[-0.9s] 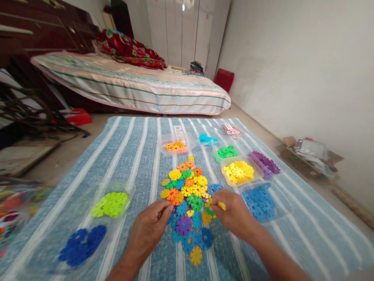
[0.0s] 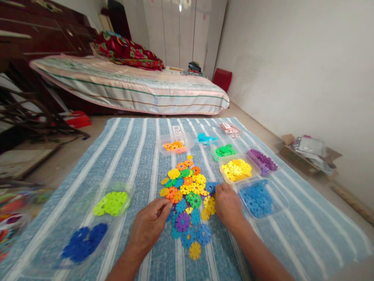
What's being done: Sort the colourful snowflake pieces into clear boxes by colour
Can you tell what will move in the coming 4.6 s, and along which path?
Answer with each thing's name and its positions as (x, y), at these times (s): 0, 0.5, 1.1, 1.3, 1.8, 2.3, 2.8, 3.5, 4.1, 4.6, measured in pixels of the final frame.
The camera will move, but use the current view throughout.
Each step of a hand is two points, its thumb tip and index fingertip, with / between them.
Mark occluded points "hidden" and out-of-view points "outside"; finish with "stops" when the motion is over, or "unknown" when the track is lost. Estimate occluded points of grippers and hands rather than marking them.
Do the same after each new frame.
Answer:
blue snowflake piece: (213, 188) (250, 183) hidden hidden hidden hidden hidden hidden hidden hidden
blue snowflake piece: hidden (212, 188) (209, 188) (210, 187) (247, 195) hidden hidden hidden hidden hidden
left hand: (172, 204)/(172, 208) (172, 205)/(173, 208) (172, 204)/(173, 207) (172, 204)/(172, 208) (171, 204)/(172, 206) (172, 203)/(172, 203) (174, 201)/(171, 200) (173, 200)/(172, 199) (173, 200)/(172, 199) (173, 203)/(172, 203)
right hand: (221, 192)/(216, 193) (250, 187)/(247, 186) (208, 191)/(210, 191) (210, 191)/(210, 195) (243, 198)/(238, 194) (222, 203)/(217, 200) (233, 170)/(230, 171) (213, 198)/(212, 195) (215, 199)/(214, 195) (222, 206)/(217, 199)

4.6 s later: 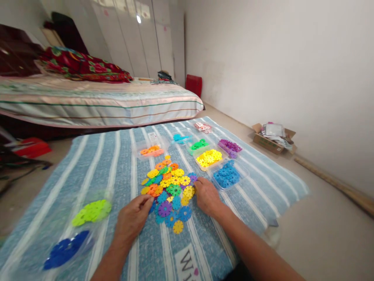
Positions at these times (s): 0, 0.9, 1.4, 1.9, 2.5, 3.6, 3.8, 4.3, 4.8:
left hand: (152, 199)/(153, 200) (150, 202)/(153, 205) (150, 202)/(153, 206) (144, 201)/(146, 200) (152, 202)/(145, 194) (159, 197)/(152, 190) (156, 188)/(147, 182) (162, 188)/(157, 180) (170, 169)/(169, 164)
right hand: (199, 192)/(194, 188) (200, 195)/(198, 199) (194, 181)/(191, 176) (172, 207)/(173, 191) (172, 198)/(172, 187) (173, 179)/(169, 176) (172, 180)/(167, 179) (173, 176)/(166, 178) (178, 171)/(171, 175)

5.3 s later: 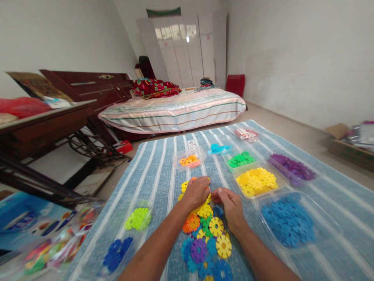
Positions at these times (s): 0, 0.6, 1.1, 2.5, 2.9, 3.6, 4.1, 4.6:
dark orange snowflake piece: hidden (208, 213) (210, 213) (199, 206) (206, 207) (213, 211) stops
left hand: (209, 190)/(213, 187) (196, 215)/(194, 199) (188, 213)/(185, 202) (187, 212)/(185, 205) (186, 213)/(185, 206) stops
right hand: (218, 189)/(212, 197) (215, 195)/(214, 203) (211, 206)/(211, 209) (203, 211)/(198, 210) (208, 207)/(206, 210) (196, 185)/(197, 185) (194, 181)/(200, 184) (180, 189)/(187, 184)

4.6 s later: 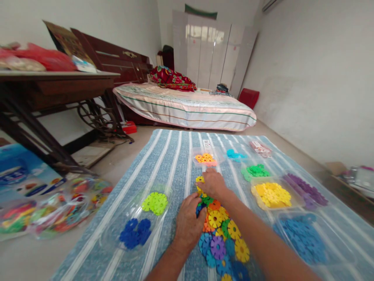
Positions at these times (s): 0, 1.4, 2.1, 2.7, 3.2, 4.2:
yellow snowflake piece: (200, 180) (201, 187) (241, 180) hidden hidden hidden
right hand: (197, 182)/(204, 179) (200, 189)/(204, 189) (245, 180)/(244, 187) (211, 189)/(213, 191) unknown

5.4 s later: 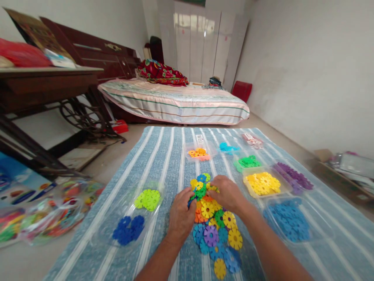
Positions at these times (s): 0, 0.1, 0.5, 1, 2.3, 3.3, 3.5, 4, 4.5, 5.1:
large purple snowflake piece: (211, 236) (211, 236) (211, 236) (211, 236) (211, 236) (211, 236) (211, 236) (252, 200) (303, 176) hidden
dark orange snowflake piece: (212, 195) (211, 195) (212, 174) (212, 149) hidden hidden hidden hidden hidden hidden
right hand: (209, 190)/(211, 191) (208, 200)/(211, 198) (214, 197)/(210, 200) (211, 153)/(210, 154) (230, 210)/(228, 211) (240, 206)/(238, 198) (210, 243)/(210, 226) (255, 195)/(254, 199) (297, 173)/(294, 175) (224, 223)/(221, 218)

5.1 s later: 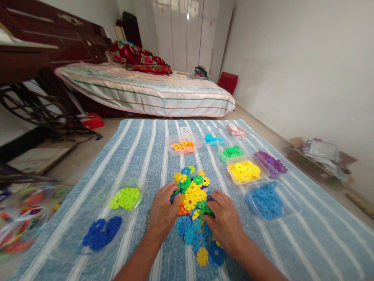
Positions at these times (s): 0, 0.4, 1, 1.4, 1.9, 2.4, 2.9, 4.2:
green snowflake piece: (205, 208) (233, 155) hidden hidden hidden hidden hidden hidden
large yellow snowflake piece: (193, 194) (193, 194) (193, 194) (202, 193) (201, 193) hidden hidden hidden
right hand: (208, 214)/(204, 209) (231, 157)/(230, 159) (197, 205)/(198, 195) (204, 200)/(201, 201) (196, 206)/(198, 196) (191, 210)/(187, 207) (220, 186)/(218, 183) (198, 211)/(196, 203)

